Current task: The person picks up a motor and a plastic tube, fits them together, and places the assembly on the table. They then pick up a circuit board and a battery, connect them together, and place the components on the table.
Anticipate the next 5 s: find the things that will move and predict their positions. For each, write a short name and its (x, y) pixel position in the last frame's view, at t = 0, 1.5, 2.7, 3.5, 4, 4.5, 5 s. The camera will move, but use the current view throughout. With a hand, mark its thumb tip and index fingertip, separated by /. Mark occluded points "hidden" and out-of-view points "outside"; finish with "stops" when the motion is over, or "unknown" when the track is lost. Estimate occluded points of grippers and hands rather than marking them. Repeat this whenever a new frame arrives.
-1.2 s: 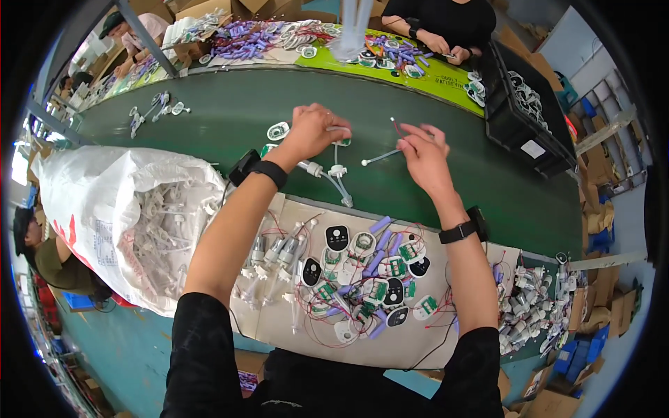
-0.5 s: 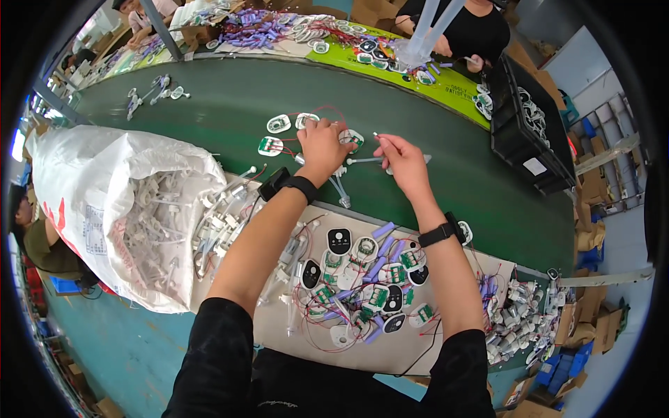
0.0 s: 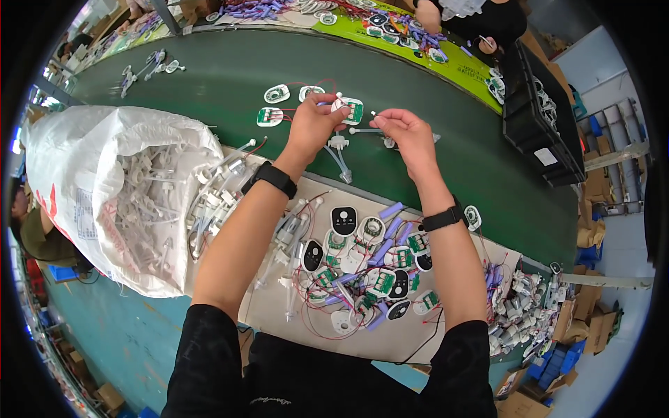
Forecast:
white housing with green circuit board: (349, 111) (305, 101) (337, 105) stops
pump motor with plastic tubes: (390, 140) (375, 142) (359, 141) (364, 153) (361, 154) (356, 152) (352, 153)
left hand: (346, 108)/(339, 101) (298, 111)/(298, 90) (331, 100)/(332, 92) (329, 102)/(332, 90) (331, 104)/(333, 93) stops
right hand: (379, 119)/(377, 114) (360, 116)/(359, 115) (349, 108)/(349, 102) stops

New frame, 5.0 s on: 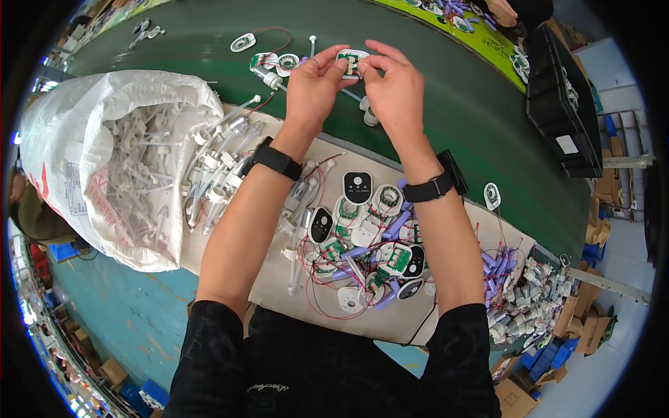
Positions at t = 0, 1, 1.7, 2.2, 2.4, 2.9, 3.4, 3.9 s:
white housing with green circuit board: (352, 64) (349, 58) (348, 61) (347, 45) (331, 26) (293, 36) stops
pump motor with plastic tubes: (370, 114) (366, 115) (361, 117) (361, 99) (341, 79) (334, 68) stops
purple cylindrical battery: hidden hidden hidden hidden (310, 68) (288, 70) stops
left hand: (346, 62)/(347, 51) (341, 56)/(343, 46) (341, 59)/(344, 48) (340, 40)/(342, 32) (326, 20)/(325, 12) (258, 59)/(260, 48) (255, 231)/(246, 217) (292, 198)/(282, 183)
right hand: (365, 65)/(364, 61) (362, 61)/(361, 57) (360, 63)/(359, 59) (366, 51)/(365, 41) (418, 66)/(418, 52) (464, 279)/(462, 256) (378, 322)/(374, 308) (367, 336)/(361, 325)

